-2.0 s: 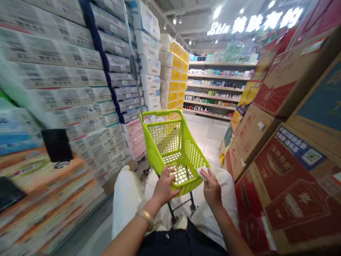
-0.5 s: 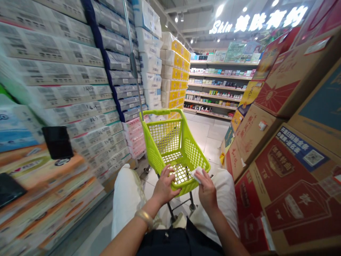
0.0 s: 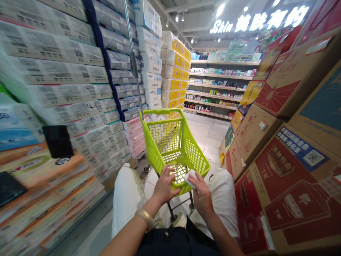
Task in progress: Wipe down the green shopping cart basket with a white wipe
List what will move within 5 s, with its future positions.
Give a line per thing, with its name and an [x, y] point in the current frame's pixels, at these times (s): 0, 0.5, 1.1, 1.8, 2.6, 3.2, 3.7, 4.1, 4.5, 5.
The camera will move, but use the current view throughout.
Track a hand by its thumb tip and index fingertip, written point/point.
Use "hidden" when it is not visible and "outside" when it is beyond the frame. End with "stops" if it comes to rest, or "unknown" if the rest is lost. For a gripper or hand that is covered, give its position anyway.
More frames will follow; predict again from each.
white wipe: [190, 178] [182, 183] [193, 176] [184, 181] [207, 167] [206, 169] [177, 178] [180, 175] [174, 181] [181, 173]
left hand: [178, 188]/[175, 184] [178, 188]/[175, 184] [178, 188]/[175, 184] [178, 187]/[175, 184] [179, 188]/[175, 184] [174, 183]/[171, 179] [169, 186]/[172, 174] [171, 194]/[167, 189] [171, 198]/[167, 197] [173, 198]/[167, 200]
right hand: [196, 187]/[187, 178] [192, 191]/[181, 184] [199, 183]/[190, 177] [193, 188]/[183, 182] [214, 174]/[205, 168] [211, 173]/[203, 169] [183, 184]/[173, 178] [186, 182]/[175, 178] [181, 188]/[169, 186] [187, 182]/[176, 177]

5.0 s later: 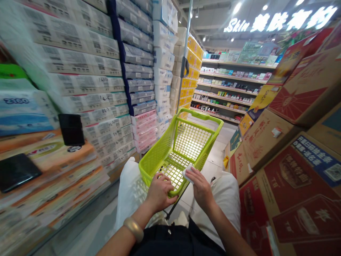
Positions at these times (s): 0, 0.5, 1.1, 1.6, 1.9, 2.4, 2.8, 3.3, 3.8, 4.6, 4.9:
green shopping cart: [180, 154] [181, 155] [189, 157] [187, 157] [187, 157] [187, 157] [187, 158] [187, 158] [184, 156] [182, 158] [182, 158]
white wipe: [188, 172] [188, 176] [173, 192] [175, 186] [182, 181] [174, 188] [183, 181] [178, 185] [188, 169] [200, 162] [190, 167]
left hand: [177, 196]/[172, 197] [176, 199]/[170, 200] [176, 197]/[170, 194] [174, 195]/[167, 195] [174, 194]/[166, 195] [174, 195]/[167, 195] [174, 194]/[166, 196] [174, 194]/[166, 196] [167, 192]/[165, 184] [184, 183]/[182, 180] [179, 183]/[177, 181]
right hand: [193, 182]/[183, 175] [193, 186]/[182, 179] [182, 198]/[170, 194] [186, 191]/[174, 188] [188, 189]/[177, 185] [184, 195]/[172, 192] [190, 189]/[180, 183] [187, 192]/[176, 188] [196, 177]/[185, 170] [202, 173]/[192, 166] [198, 176]/[188, 169]

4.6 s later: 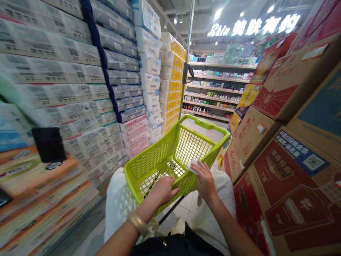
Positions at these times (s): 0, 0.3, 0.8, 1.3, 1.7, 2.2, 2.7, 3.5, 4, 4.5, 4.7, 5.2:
green shopping cart: [175, 163] [175, 163] [176, 164] [178, 164] [180, 165] stops
white wipe: [193, 166] [183, 171] [179, 175] [178, 177] [187, 172] [174, 181] [179, 178] [191, 171] [196, 170] [188, 175] [187, 175] [175, 182]
left hand: [178, 189]/[176, 186] [173, 189]/[171, 187] [170, 192]/[168, 189] [170, 193]/[169, 190] [168, 191]/[166, 190] [170, 192]/[168, 189] [169, 192]/[168, 191] [171, 192]/[169, 190] stops
right hand: [196, 177]/[185, 170] [191, 180]/[181, 174] [190, 181]/[179, 175] [188, 184]/[176, 179] [194, 182]/[183, 174] [184, 188]/[172, 181] [189, 185]/[177, 179] [197, 182]/[186, 175] [201, 181]/[191, 172] [195, 185]/[184, 177] [194, 186]/[183, 177] [182, 188]/[170, 182]

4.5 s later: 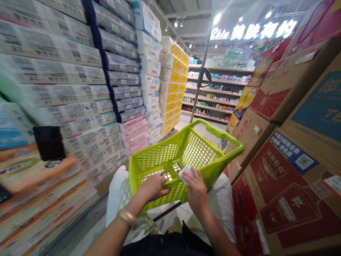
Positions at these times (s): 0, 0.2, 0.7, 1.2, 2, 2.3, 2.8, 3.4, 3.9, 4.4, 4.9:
green shopping cart: [181, 164] [181, 164] [181, 164] [181, 164] [176, 163] [175, 164] [174, 164] [174, 161] [175, 161] [169, 164] [166, 166]
white wipe: [185, 174] [184, 174] [173, 181] [172, 181] [193, 167] [206, 163] [223, 161] [215, 160] [213, 163] [217, 164] [206, 166]
left hand: [168, 191]/[167, 189] [168, 191]/[167, 189] [169, 191]/[166, 187] [169, 191]/[166, 188] [162, 185]/[163, 172] [186, 179]/[185, 163] [190, 178]/[189, 170] [186, 170]/[185, 167] [185, 167]/[183, 168] [184, 171]/[183, 174] [184, 173]/[183, 175]
right hand: [192, 184]/[181, 176] [191, 185]/[180, 176] [179, 187]/[167, 181] [181, 186]/[170, 178] [198, 174]/[187, 166] [208, 170]/[199, 160] [222, 170]/[213, 159] [218, 168]/[209, 159] [216, 171]/[208, 161] [218, 174]/[210, 165] [212, 174]/[202, 166]

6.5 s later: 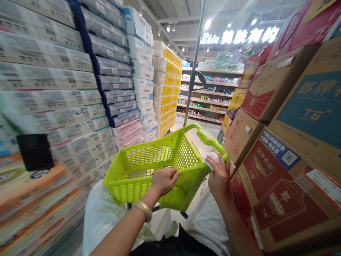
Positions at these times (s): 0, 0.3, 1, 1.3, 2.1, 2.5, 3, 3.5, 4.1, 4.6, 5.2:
green shopping cart: [164, 167] [163, 167] [163, 167] [164, 167] [166, 166] [170, 162] [166, 164] [168, 168] stops
white wipe: [211, 159] [193, 166] [214, 157] [197, 164] [223, 152] [217, 154] [201, 173] [198, 188] [211, 175] [210, 175] [190, 198]
left hand: [179, 172]/[178, 172] [179, 173]/[178, 172] [179, 173]/[178, 172] [179, 174]/[178, 172] [179, 172]/[178, 169] [173, 159]/[173, 162] [185, 161]/[192, 160] [187, 171]/[189, 183] stops
right hand: [213, 169]/[204, 159] [202, 174]/[190, 167] [213, 166]/[204, 158] [205, 171]/[193, 165] [225, 158]/[218, 153] [220, 159]/[213, 155] [203, 178]/[195, 173] [207, 190]/[196, 188] [211, 180]/[202, 177] [213, 183]/[205, 177] [195, 202]/[195, 193]

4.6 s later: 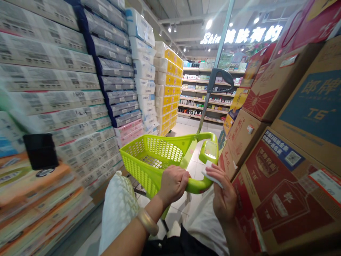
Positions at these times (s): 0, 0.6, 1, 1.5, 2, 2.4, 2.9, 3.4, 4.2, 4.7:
green shopping cart: [169, 167] [169, 167] [169, 165] [168, 167] [168, 167] [169, 167] [171, 168] [174, 168] [183, 157] [187, 158]
white wipe: [212, 175] [191, 198] [212, 182] [214, 177] [211, 182] [214, 174] [210, 179] [209, 181] [213, 166] [195, 169]
left hand: [187, 172]/[190, 183] [188, 173]/[189, 184] [191, 169]/[191, 180] [189, 171]/[190, 181] [188, 171]/[189, 183] [189, 174]/[188, 186] [187, 181]/[186, 195] [184, 184]/[183, 200] [200, 183]/[186, 174] [190, 182]/[182, 173]
right hand: [214, 183]/[206, 177] [197, 202]/[196, 193] [210, 189]/[213, 178] [213, 185]/[215, 173] [209, 190]/[209, 178] [215, 184]/[208, 173] [214, 186]/[205, 180] [213, 189]/[202, 184] [212, 173]/[207, 163] [199, 175]/[192, 164]

